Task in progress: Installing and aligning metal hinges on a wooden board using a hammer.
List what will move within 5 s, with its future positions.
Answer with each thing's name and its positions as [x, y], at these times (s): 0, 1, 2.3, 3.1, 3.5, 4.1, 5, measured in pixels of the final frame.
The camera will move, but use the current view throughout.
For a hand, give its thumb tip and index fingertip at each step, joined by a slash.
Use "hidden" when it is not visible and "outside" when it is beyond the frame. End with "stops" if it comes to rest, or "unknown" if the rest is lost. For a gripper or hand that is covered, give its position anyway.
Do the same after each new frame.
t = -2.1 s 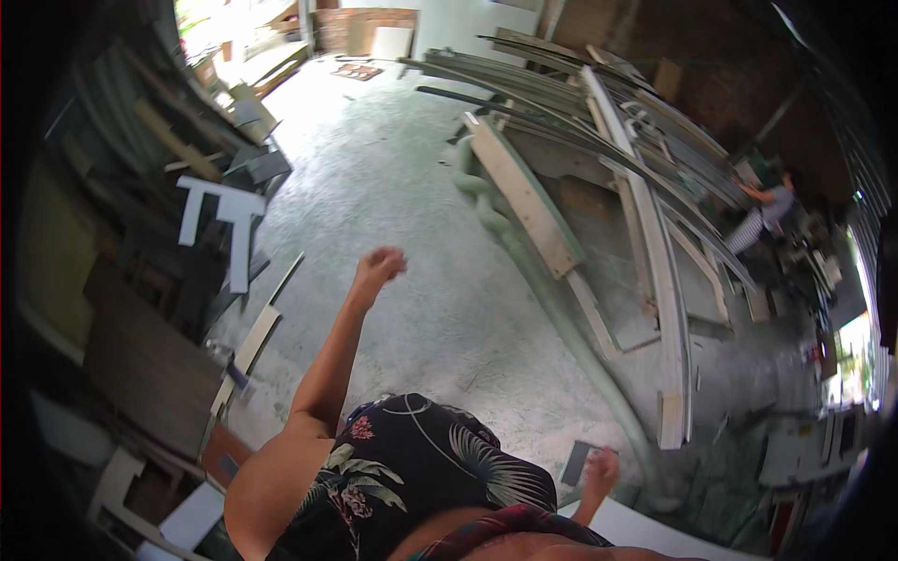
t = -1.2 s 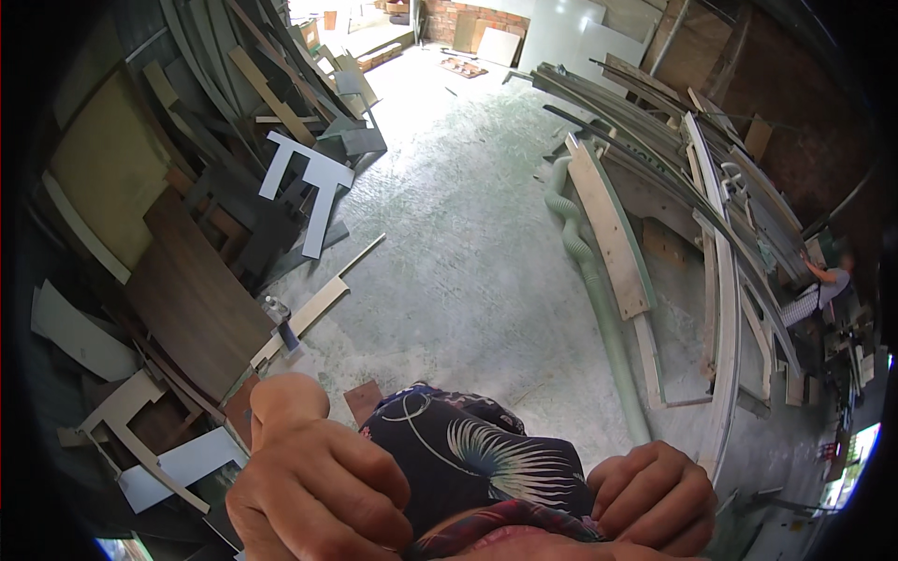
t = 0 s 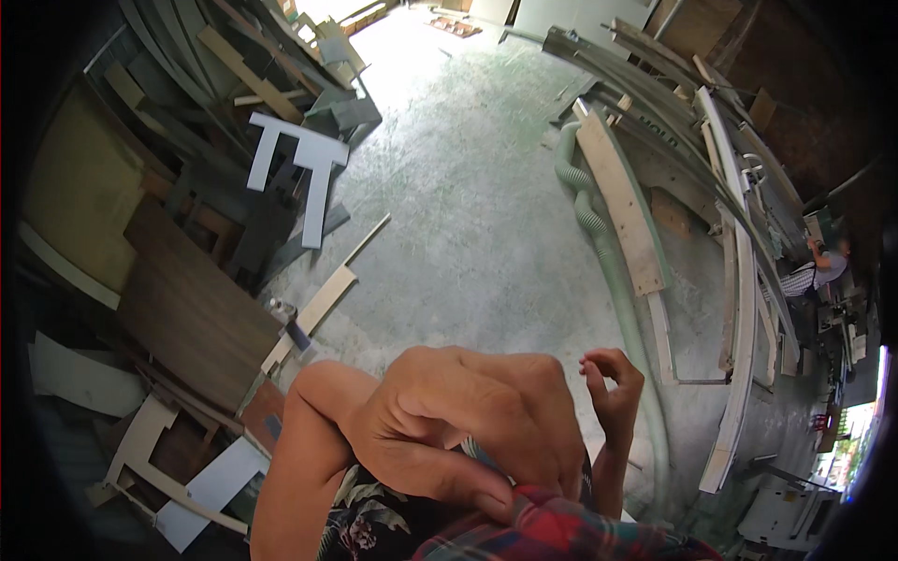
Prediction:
left hand: [493, 514]/[536, 502] [387, 332]/[384, 337] [384, 77]/[379, 84] [358, 27]/[360, 32] [361, 16]/[366, 17] outside/[378, 1] [402, 6]/[402, 9]
right hand: [587, 365]/[590, 359] [584, 292]/[581, 297] [474, 92]/[466, 98] [436, 27]/[436, 30] [442, 7]/[442, 10] outside outside

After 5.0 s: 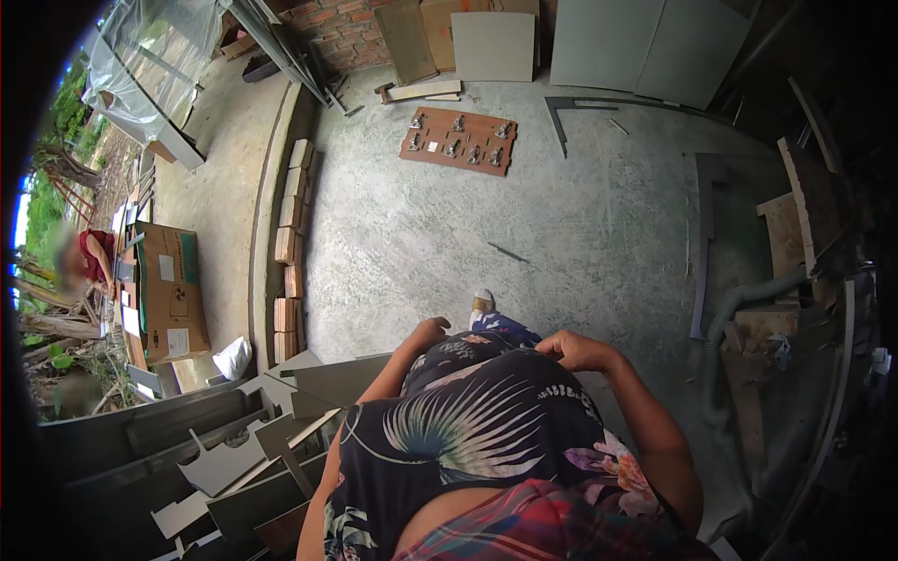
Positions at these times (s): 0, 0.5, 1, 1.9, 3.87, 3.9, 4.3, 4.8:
left hand: [451, 342]/[447, 328] [400, 278]/[394, 277] [332, 220]/[335, 223] [330, 175]/[334, 182] [400, 120]/[397, 117] [398, 114]/[394, 109] [392, 99]/[392, 106] [385, 91]/[388, 94]
right hand: [539, 375]/[533, 371] [481, 249]/[489, 256] [422, 205]/[428, 208] [414, 204]/[414, 216] [408, 127]/[407, 121] stops

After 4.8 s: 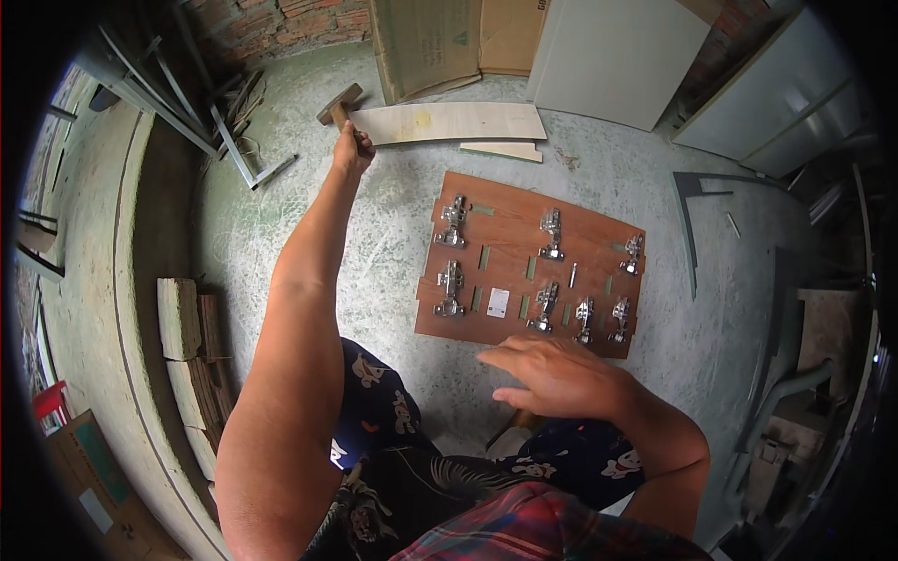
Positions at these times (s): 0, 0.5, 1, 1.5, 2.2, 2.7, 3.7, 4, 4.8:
hammer with wooden handle: [342, 115] [343, 66] [659, 280] [665, 334] [642, 369] [647, 368] stops
left hand: [345, 119]/[356, 128] [332, 82]/[342, 97] [642, 299]/[627, 311] [479, 207]/[468, 203] [400, 262]/[394, 270] [407, 268]/[394, 275] [401, 276]/[374, 256] [405, 281]/[377, 255] [405, 288]/[368, 249]
right hand: [501, 395]/[494, 360] [556, 311]/[545, 270] [671, 204]/[651, 196] [654, 321]/[660, 322] [625, 369]/[633, 375] [618, 350]/[633, 348] [642, 316]/[654, 310] [630, 310]/[639, 300] [629, 330]/[637, 320]

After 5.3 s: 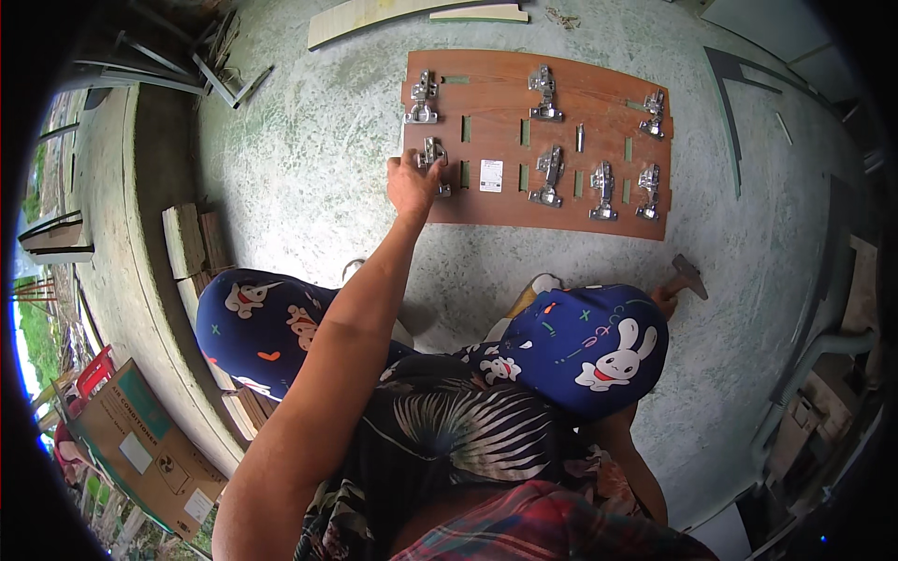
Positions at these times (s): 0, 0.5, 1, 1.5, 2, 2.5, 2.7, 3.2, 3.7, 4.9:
hammer with wooden handle: [681, 282] [661, 269] [660, 220] [507, 182] [460, 166] [458, 165] [485, 160] [588, 194] [594, 214] [526, 172]
metal cabinet hinge: [434, 163] [384, 150] [448, 171] [449, 171] [450, 175] [450, 175] [451, 168] [448, 184] stops
metal cabinet hinge: [549, 177] [549, 177] [549, 177] [549, 177] [549, 177] [549, 177] [549, 177] [549, 177] [525, 171] [506, 174]
left hand: [418, 162]/[393, 153] [388, 162]/[379, 154] [449, 181]/[438, 172] [457, 180]/[444, 173] [459, 181]/[446, 175] [456, 181]/[444, 173] [457, 177]/[444, 173] [523, 209]/[526, 179] [537, 213]/[536, 184] [529, 210]/[522, 185]
right hand: [651, 279]/[667, 291] [644, 263]/[653, 270] [629, 235]/[651, 231] [515, 207]/[522, 179] [479, 191]/[480, 162] [477, 191]/[480, 163] [493, 190]/[501, 163] [576, 222]/[583, 210] [578, 239]/[585, 226] [531, 199]/[544, 176]

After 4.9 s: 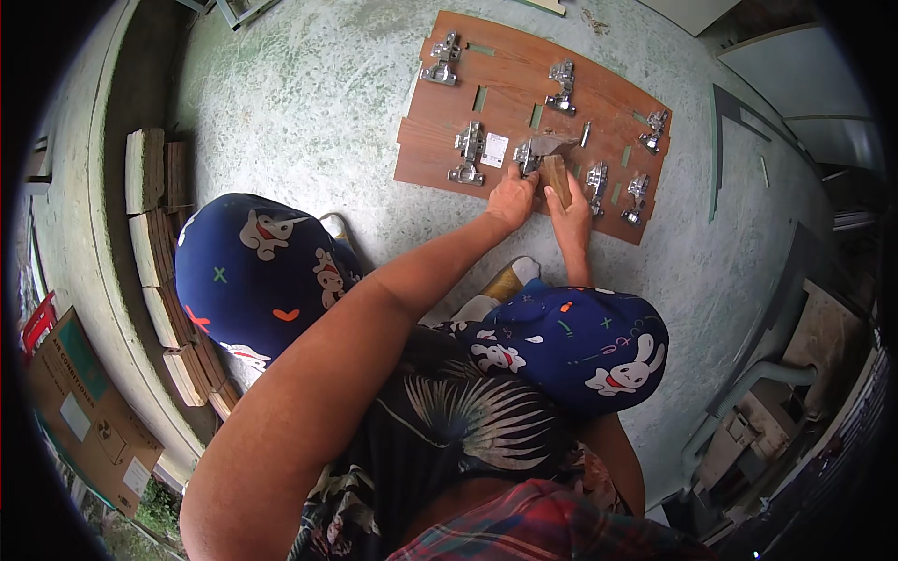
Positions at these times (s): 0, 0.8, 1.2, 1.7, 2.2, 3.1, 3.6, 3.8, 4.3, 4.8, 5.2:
hammer with wooden handle: [553, 161] [582, 185] [585, 186] [615, 203] [623, 233] [616, 237] [613, 207] [601, 190] [602, 186] [604, 202] [620, 218]
metal cabinet hinge: [595, 188] [595, 188] [595, 188] [595, 188] [604, 189] [581, 183] [577, 176] [575, 174] [574, 174] [574, 172] [576, 185]
left hand: [538, 199]/[536, 173] [478, 157]/[468, 128] [466, 164]/[459, 142] [486, 163]/[484, 129] [564, 213]/[586, 203] [570, 204]/[577, 200] [567, 198]/[574, 191] stops
right hand: [548, 189]/[563, 170] [564, 207]/[576, 195] [567, 208]/[577, 198] [595, 220]/[598, 217] [601, 243]/[603, 243] [594, 246]/[595, 247] [597, 228]/[605, 221] [591, 214]/[604, 202] [592, 209]/[604, 197] [589, 227]/[595, 218] [600, 235]/[602, 230]

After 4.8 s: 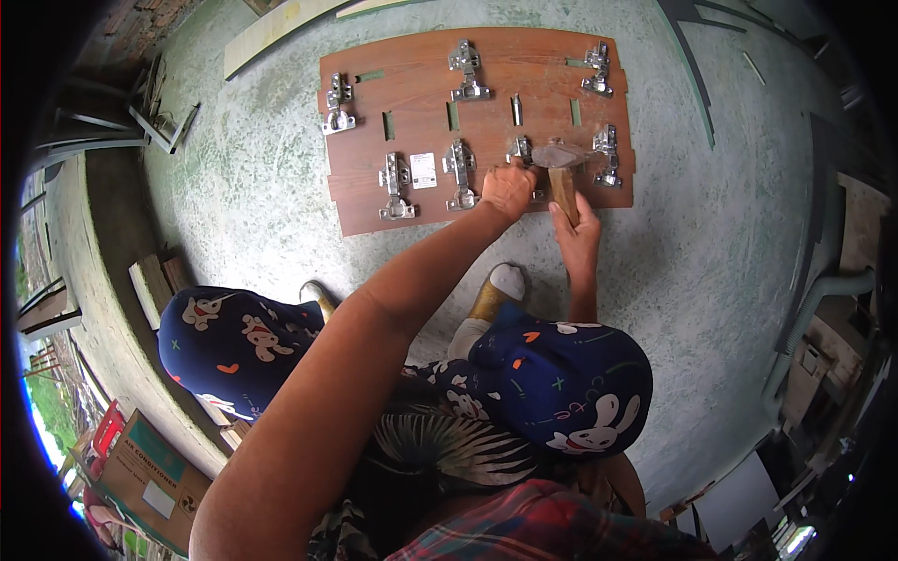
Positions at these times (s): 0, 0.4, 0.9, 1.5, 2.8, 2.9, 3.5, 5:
hammer with wooden handle: [561, 174] [581, 184] [623, 125] [804, 133] [483, 104] [472, 101] [397, 64] [592, 120]
metal cabinet hinge: [338, 104] [338, 104] [338, 104] [343, 106] [388, 84] [386, 84] [380, 89] [370, 91]
left hand: [524, 184]/[529, 172] [516, 186]/[521, 174] [249, 110]/[255, 83] [341, 94]/[331, 111] [399, 91]/[386, 91] [400, 91]/[386, 91] [396, 94]/[385, 95] [365, 80]/[348, 58]
right hand: [552, 207]/[560, 195] [565, 212]/[568, 205] [598, 156]/[600, 156] [726, 96]/[733, 110] [465, 133]/[478, 116] [456, 128]/[469, 112] [397, 89]/[406, 84] [603, 152]/[617, 139]

